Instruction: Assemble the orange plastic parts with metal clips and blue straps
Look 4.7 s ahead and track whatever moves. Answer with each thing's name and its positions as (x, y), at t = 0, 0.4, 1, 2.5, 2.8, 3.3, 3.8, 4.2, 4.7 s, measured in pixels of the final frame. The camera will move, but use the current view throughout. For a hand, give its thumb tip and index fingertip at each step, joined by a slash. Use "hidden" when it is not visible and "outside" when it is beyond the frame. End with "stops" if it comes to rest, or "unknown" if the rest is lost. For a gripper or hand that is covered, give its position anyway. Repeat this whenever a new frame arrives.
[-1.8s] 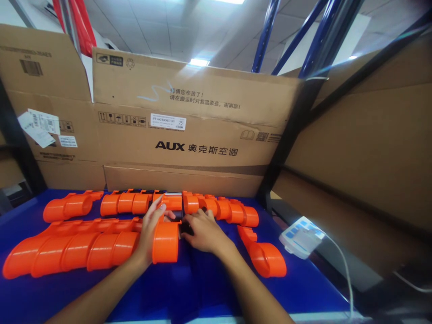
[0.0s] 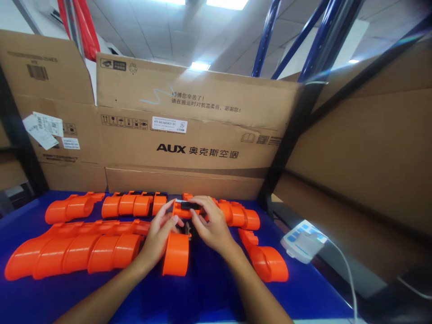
black clip: (190, 206) (186, 208) (176, 204) (178, 207) stops
small blue plastic side piece: hidden hidden hidden hidden (197, 214) (199, 211) (199, 203) (195, 207) (193, 210)
right hand: (194, 209)/(189, 201) (190, 213)/(185, 204) (209, 221)/(210, 224) (208, 219)/(202, 211) (197, 217)/(199, 206) (196, 205)/(201, 206) (197, 204)/(191, 200) (196, 207)/(196, 210) (195, 212)/(198, 210)

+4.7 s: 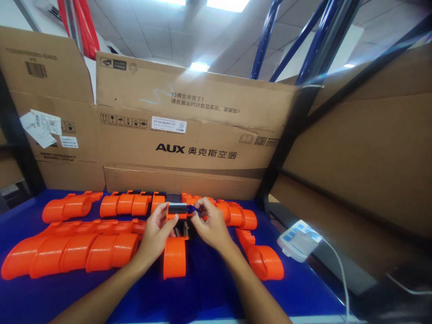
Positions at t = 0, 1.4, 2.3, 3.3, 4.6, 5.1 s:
orange plastic tape dispenser body: (175, 247) (175, 246) (185, 257) (167, 250) (170, 254) (170, 258)
small blue plastic side piece: (192, 210) (188, 210) (187, 217) (162, 207) (165, 212) (167, 214)
left hand: (178, 215)/(173, 204) (177, 214)/(172, 204) (187, 226)/(188, 205) (162, 205)/(171, 201) (164, 210)/(167, 194) (164, 211)/(173, 197)
right hand: (194, 211)/(196, 210) (186, 217)/(191, 222) (192, 209)/(190, 202) (181, 247)/(190, 247) (187, 217)/(195, 226) (186, 220)/(192, 222)

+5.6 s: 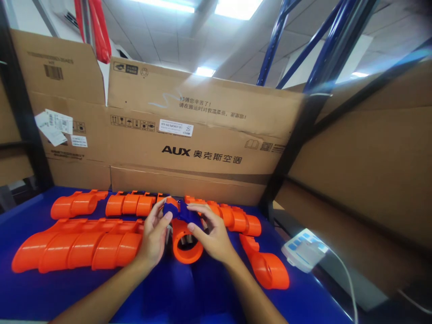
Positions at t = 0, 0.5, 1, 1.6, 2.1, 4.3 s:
orange plastic tape dispenser body: (185, 236) (187, 230) (182, 223) (173, 215) (193, 221) (99, 205)
orange plastic tape dispenser body: (85, 202) (85, 202) (85, 202) (85, 202) (85, 202) (84, 188)
small blue plastic side piece: (170, 210) (172, 213) (169, 218) (186, 200) (200, 186) hidden
blue strap: (190, 214) (193, 215) (194, 215) (187, 220) (206, 207) hidden
left hand: (170, 210)/(168, 198) (172, 215)/(167, 200) (171, 217)/(168, 196) (175, 214)/(165, 199) (192, 244)/(184, 202) (92, 190)/(92, 178)
right hand: (189, 222)/(189, 207) (191, 220)/(190, 205) (188, 225)/(189, 202) (184, 230)/(188, 204) (204, 207)/(199, 203) (208, 206)/(197, 214)

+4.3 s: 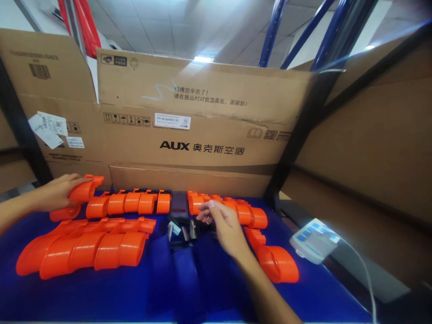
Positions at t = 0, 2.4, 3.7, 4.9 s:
orange plastic tape dispenser body: (84, 190) (162, 241) (163, 241) (170, 245)
left hand: (92, 191)/(92, 179) (164, 206)/(171, 222) (164, 207)/(172, 225) (171, 211)/(173, 225)
right hand: (209, 201)/(199, 210) (186, 240)/(177, 222) (192, 224)/(189, 223) (197, 223)/(195, 223)

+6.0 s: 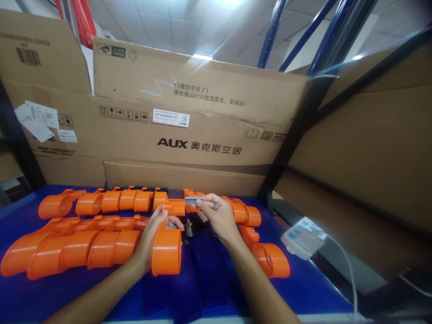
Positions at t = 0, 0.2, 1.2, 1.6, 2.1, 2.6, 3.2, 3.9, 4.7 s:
orange plastic tape dispenser body: (167, 243) (167, 242) (174, 249) (169, 247) (164, 244) (165, 245) (165, 246) (166, 246) (174, 251)
silver metal blade: (193, 201) (192, 201) (181, 203) (178, 202) (174, 200) (175, 200) (175, 201) (175, 201) hidden
black clip: hidden hidden hidden hidden hidden (210, 223) (208, 221) (213, 212) (182, 207)
left hand: (169, 211)/(172, 219) (169, 208)/(172, 219) (175, 212)/(177, 212) (171, 209)/(174, 215) (167, 207)/(170, 221) (168, 208)/(171, 218) (169, 208)/(169, 218) (168, 209)/(168, 217) (175, 214)/(175, 210)
right hand: (197, 200)/(201, 201) (196, 201)/(200, 203) (192, 212)/(186, 210) (202, 206)/(195, 198) (219, 222)/(218, 225) (219, 226)/(212, 221) (207, 220)/(213, 226) (218, 210)/(220, 209) (192, 211)/(191, 206)

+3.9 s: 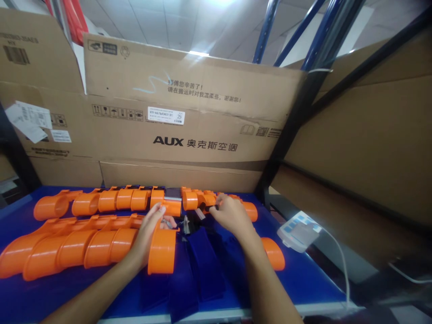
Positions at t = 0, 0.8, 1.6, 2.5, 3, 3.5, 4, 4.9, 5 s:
orange plastic tape dispenser body: (163, 243) (171, 248) (169, 249) (162, 257) (163, 255) stops
black clip: (211, 209) (179, 205) (174, 205) (170, 210) stops
left hand: (165, 207)/(166, 215) (172, 211)/(173, 208) (173, 214)/(173, 210) (168, 223)/(166, 219) (169, 222)/(167, 219) stops
right hand: (216, 206)/(217, 206) (189, 208)/(188, 203) (183, 210)/(182, 204) (181, 233)/(183, 230) (181, 235)/(182, 230) (189, 219)/(189, 219) (182, 225)/(186, 222) unknown

